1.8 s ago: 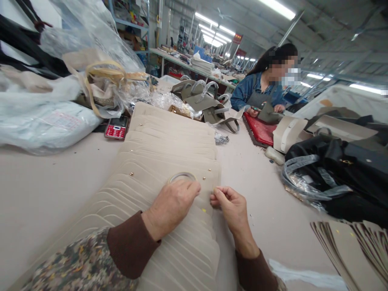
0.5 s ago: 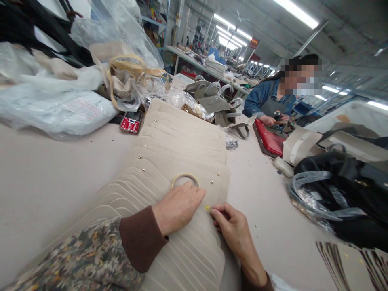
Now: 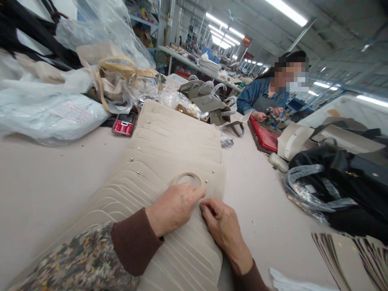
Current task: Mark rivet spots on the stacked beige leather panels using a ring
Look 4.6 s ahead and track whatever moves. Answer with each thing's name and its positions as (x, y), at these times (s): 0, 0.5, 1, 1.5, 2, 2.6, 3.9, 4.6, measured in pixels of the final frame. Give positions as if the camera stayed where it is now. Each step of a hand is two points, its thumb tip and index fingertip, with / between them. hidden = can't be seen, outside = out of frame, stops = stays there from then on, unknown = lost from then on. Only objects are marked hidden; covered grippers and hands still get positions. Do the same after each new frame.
left hand: (195, 200)/(199, 204) (202, 204)/(211, 188) (199, 201)/(200, 206) (194, 198)/(195, 203) (191, 200)/(194, 203) (194, 197)/(196, 202) (204, 199)/(205, 207) (194, 202)/(196, 207)
right hand: (205, 207)/(200, 211) (212, 204)/(207, 198) (209, 203)/(204, 204) (211, 189)/(209, 192) (208, 189)/(210, 186) (206, 193)/(203, 198) (210, 194)/(208, 198) (213, 206)/(213, 210)

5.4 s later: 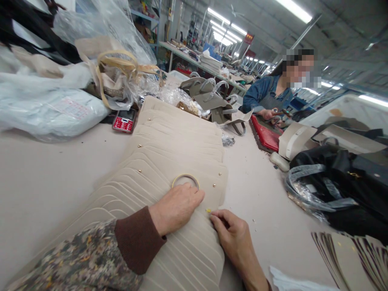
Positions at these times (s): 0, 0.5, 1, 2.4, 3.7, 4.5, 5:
thin yellowish tape ring: (186, 187) (195, 186) (196, 193) (185, 185) (195, 192) (196, 194) (185, 182)
left hand: (195, 201)/(196, 206) (202, 199)/(205, 204) (206, 207)/(217, 190) (194, 200)/(196, 204) (207, 204)/(216, 189) (205, 202)/(205, 209) (197, 194)/(197, 198)
right hand: (213, 215)/(210, 218) (208, 210)/(209, 224) (216, 208)/(211, 203) (213, 195)/(212, 197) (215, 205)/(209, 199) (212, 200)/(209, 203) (217, 197)/(216, 202)

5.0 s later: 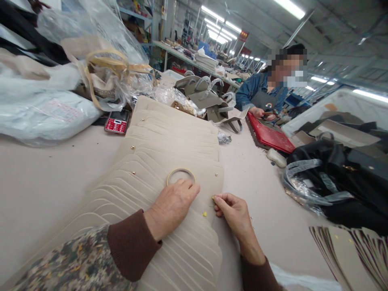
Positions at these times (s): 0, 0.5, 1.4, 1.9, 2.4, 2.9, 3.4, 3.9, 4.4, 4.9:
thin yellowish tape ring: (181, 182) (179, 181) (179, 182) (180, 183) (190, 188) (190, 191) (195, 192) (183, 182) stops
left hand: (193, 194)/(193, 198) (189, 194)/(192, 197) (189, 194)/(192, 199) (191, 195)/(193, 199) (199, 198)/(207, 196) (201, 201)/(208, 192) (204, 199)/(204, 207) (194, 195)/(195, 199) stops
right hand: (214, 196)/(213, 201) (215, 195)/(218, 195) (216, 199)/(213, 204) (214, 193)/(211, 200) (209, 202)/(209, 205) (210, 202)/(203, 205) (215, 190)/(214, 196) (212, 182)/(211, 186) (214, 184)/(213, 187) (209, 192)/(208, 198)

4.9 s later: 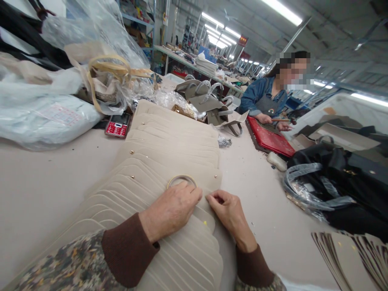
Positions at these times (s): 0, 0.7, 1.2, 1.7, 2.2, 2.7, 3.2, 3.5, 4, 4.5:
thin yellowish tape ring: (181, 188) (189, 192) (190, 193) (184, 183) (184, 185) (186, 186) (190, 191) (191, 193) (195, 195) (179, 181)
left hand: (195, 200)/(195, 204) (200, 202)/(210, 186) (200, 200)/(200, 208) (193, 196)/(195, 200) (193, 197)/(196, 201) (199, 200)/(200, 204) (203, 202)/(212, 191) (202, 205)/(212, 193) (203, 205)/(203, 213) (190, 193)/(191, 197)
right hand: (210, 197)/(208, 203) (207, 202)/(201, 201) (208, 196)/(206, 201) (214, 200)/(214, 206) (213, 199)/(215, 197) (212, 199)/(209, 205) (218, 198)/(214, 199) (211, 204)/(205, 204) (213, 200)/(212, 204) (214, 199)/(214, 207)

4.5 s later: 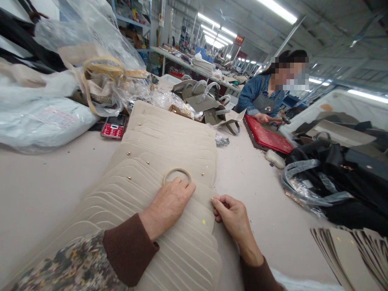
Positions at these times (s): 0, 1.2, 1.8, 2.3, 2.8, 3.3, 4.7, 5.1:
thin yellowish tape ring: (177, 181) (178, 178) (175, 175) (171, 179) (163, 181) (165, 183) (189, 195) (174, 190)
left hand: (188, 193)/(189, 196) (188, 189)/(191, 194) (183, 186)/(187, 191) (178, 190)/(183, 195) (172, 192)/(177, 198) (175, 193)/(179, 200) (197, 208)/(200, 214) (187, 204)/(189, 207)
right hand: (212, 199)/(213, 206) (212, 200)/(209, 201) (216, 205)/(211, 196) (214, 204)/(208, 198) (209, 207)/(203, 207) (206, 206)/(201, 205) (206, 199)/(204, 204) (201, 201)/(198, 206)

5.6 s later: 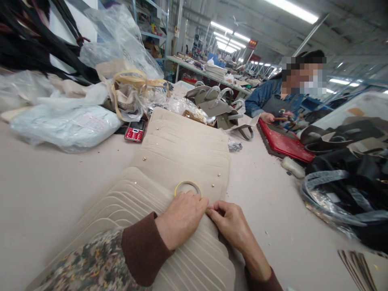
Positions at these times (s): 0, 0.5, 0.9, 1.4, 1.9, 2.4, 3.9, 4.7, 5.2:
thin yellowish tape ring: (187, 193) (187, 194) (188, 196) (196, 190) (198, 193) (201, 195) (188, 187) (200, 194) (195, 187)
left hand: (200, 209)/(201, 212) (198, 209)/(201, 213) (198, 211)/(202, 216) (207, 204)/(209, 205) (207, 208)/(217, 196) (207, 206)/(210, 212) (198, 198)/(203, 203) (209, 204)/(212, 205) (206, 199)/(207, 205)
right hand: (210, 208)/(208, 217) (213, 213)/(210, 217) (209, 208)/(207, 214) (221, 199)/(217, 206) (217, 207)/(211, 209) (217, 198)/(216, 204) (211, 201)/(208, 205) (220, 206)/(213, 209) (223, 197)/(221, 202)

